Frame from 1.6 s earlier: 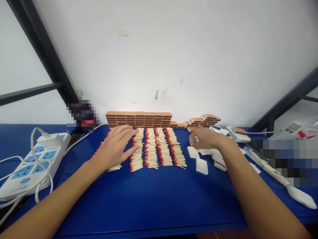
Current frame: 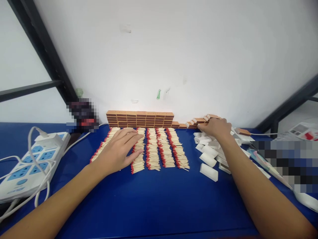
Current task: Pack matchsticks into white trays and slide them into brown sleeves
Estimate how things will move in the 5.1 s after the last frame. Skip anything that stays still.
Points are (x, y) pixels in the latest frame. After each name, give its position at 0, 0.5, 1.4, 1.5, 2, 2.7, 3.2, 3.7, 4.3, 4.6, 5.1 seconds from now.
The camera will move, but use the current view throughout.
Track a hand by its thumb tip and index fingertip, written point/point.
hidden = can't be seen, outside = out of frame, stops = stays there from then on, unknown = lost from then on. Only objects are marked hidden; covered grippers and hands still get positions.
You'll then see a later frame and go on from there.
brown matchbox sleeve: hidden (206, 128) (197, 124) (190, 132) (157, 139) (148, 145) (171, 124) (182, 125) stops
white matchbox tray: hidden hidden hidden hidden (152, 143) (137, 152) (139, 144) (141, 148) stops
left hand: (141, 150)/(145, 138) (140, 150)/(144, 139) (140, 150)/(144, 140) (140, 150)/(144, 142) (148, 153)/(147, 141) (147, 151)/(146, 142) (145, 149)/(140, 140) (146, 152)/(143, 142) stops
right hand: (197, 126)/(207, 127) (200, 129)/(209, 129) (188, 128)/(200, 129) (184, 134)/(194, 134) (150, 142)/(157, 141) (146, 148)/(148, 150) (174, 122)/(174, 129) (185, 121)/(188, 124) (186, 129)/(187, 125) (186, 125)/(187, 123) (184, 128)/(183, 127)

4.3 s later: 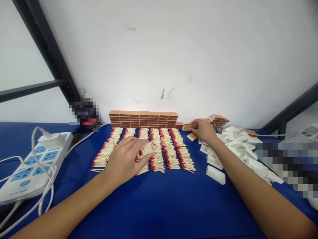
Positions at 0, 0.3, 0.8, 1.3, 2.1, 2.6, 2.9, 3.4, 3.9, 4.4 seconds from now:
right hand: (190, 128)/(191, 125) (191, 125)/(191, 123) (188, 128)/(187, 126) (191, 130)/(189, 130) (185, 124)/(190, 124) (187, 125)/(188, 124) (189, 125)/(190, 125) (194, 131)/(192, 132) (193, 130)/(191, 131) (193, 129)/(192, 130)

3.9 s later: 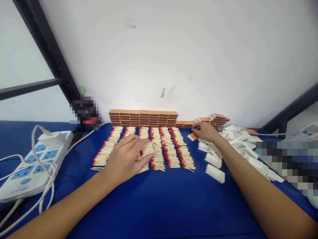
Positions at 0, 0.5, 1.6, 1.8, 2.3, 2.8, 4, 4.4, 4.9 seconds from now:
white matchbox tray: (148, 149) (148, 149) (156, 188) stops
brown matchbox sleeve: (193, 137) (193, 137) (159, 139) (153, 146) (153, 144) (186, 120) (180, 122) stops
white matchbox tray: hidden hidden hidden hidden (142, 152) (145, 147) (149, 152) stops
left hand: (152, 153)/(151, 143) (152, 153)/(151, 144) (153, 155)/(151, 139) (151, 153)/(151, 144) (151, 149)/(150, 140) (150, 150)/(144, 140) (155, 158)/(151, 147) stops
right hand: (193, 129)/(191, 130) (193, 128)/(192, 129) (155, 146)/(163, 136) (149, 154)/(158, 143) (153, 148)/(154, 149) (185, 117)/(185, 124) (184, 122)/(185, 123) (181, 125)/(179, 125) (177, 127)/(175, 125)

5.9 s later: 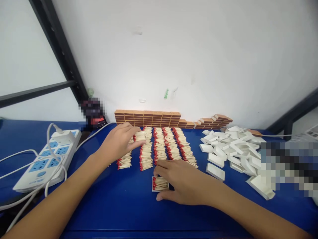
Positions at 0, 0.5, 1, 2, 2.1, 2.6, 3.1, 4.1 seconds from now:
white matchbox tray: (160, 184) (127, 186) (124, 165) (122, 166) (123, 166) (122, 203) (126, 178) (127, 178)
white matchbox tray: (140, 137) (134, 131) (133, 131) (134, 132) (134, 132) (133, 132) (109, 163) (102, 174)
left hand: (145, 142)/(141, 132) (139, 136)/(135, 128) (137, 135)/(133, 128) (137, 136)/(133, 127) (137, 136)/(133, 128) (137, 136)/(132, 128) (118, 164)/(114, 150) (97, 177)/(109, 168)
right hand: (157, 201)/(158, 181) (120, 198)/(126, 183) (120, 167)/(124, 163) (121, 174)/(121, 164) (121, 173)/(122, 163) (121, 217)/(121, 200) (123, 187)/(124, 174) (125, 185)/(126, 173)

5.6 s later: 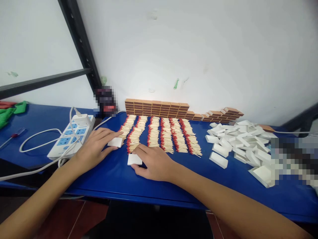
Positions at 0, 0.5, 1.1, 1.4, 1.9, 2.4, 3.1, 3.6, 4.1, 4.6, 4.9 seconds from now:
white matchbox tray: (135, 159) (134, 163) (134, 164) (133, 162) (133, 161) (147, 133) (172, 124) (174, 127) hidden hidden hidden
white matchbox tray: (115, 142) (113, 145) (112, 143) (106, 142) (101, 144) (130, 137) (169, 121) (169, 125) hidden hidden hidden
left hand: (117, 145)/(122, 133) (115, 148)/(120, 136) (112, 146)/(119, 135) (107, 146)/(115, 140) (105, 148)/(105, 135) (135, 142)/(131, 125) (170, 129)/(177, 114) (169, 130)/(174, 116) (169, 132)/(175, 120) (166, 133)/(172, 129) (166, 135)/(172, 131)
right hand: (133, 166)/(134, 156) (132, 170)/(133, 160) (132, 171)/(133, 161) (132, 169)/(133, 158) (132, 169)/(131, 159) (143, 140)/(146, 136) (173, 127)/(170, 127) (169, 133)/(171, 131) (227, 122)/(235, 118) (212, 117)/(211, 112) (214, 117)/(213, 112)

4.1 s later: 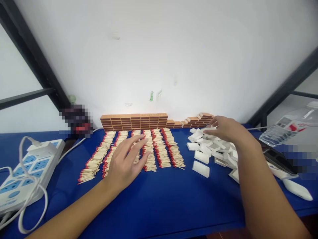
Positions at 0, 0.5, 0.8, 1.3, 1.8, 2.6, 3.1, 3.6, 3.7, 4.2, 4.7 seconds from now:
bunch of brown matchboxes: (193, 121) (191, 120) (191, 120) (193, 121) (192, 120) (191, 120) (184, 132) (184, 133) (184, 133) (182, 134) (177, 124)
brown matchbox: hidden hidden hidden hidden hidden hidden hidden (184, 131) (184, 131) (183, 132) (160, 146)
left hand: (146, 152)/(150, 140) (144, 153)/(149, 149) (145, 155)/(150, 150) (145, 156)/(149, 153) (146, 156)/(149, 155) (146, 157)/(150, 156) (148, 158)/(151, 158) (148, 158)/(151, 159) (148, 158)/(150, 160) (148, 159)/(150, 159) (151, 158)/(150, 143)
right hand: (204, 130)/(210, 125) (192, 125)/(190, 119) (194, 124)/(192, 119) (191, 126)/(191, 122) unknown

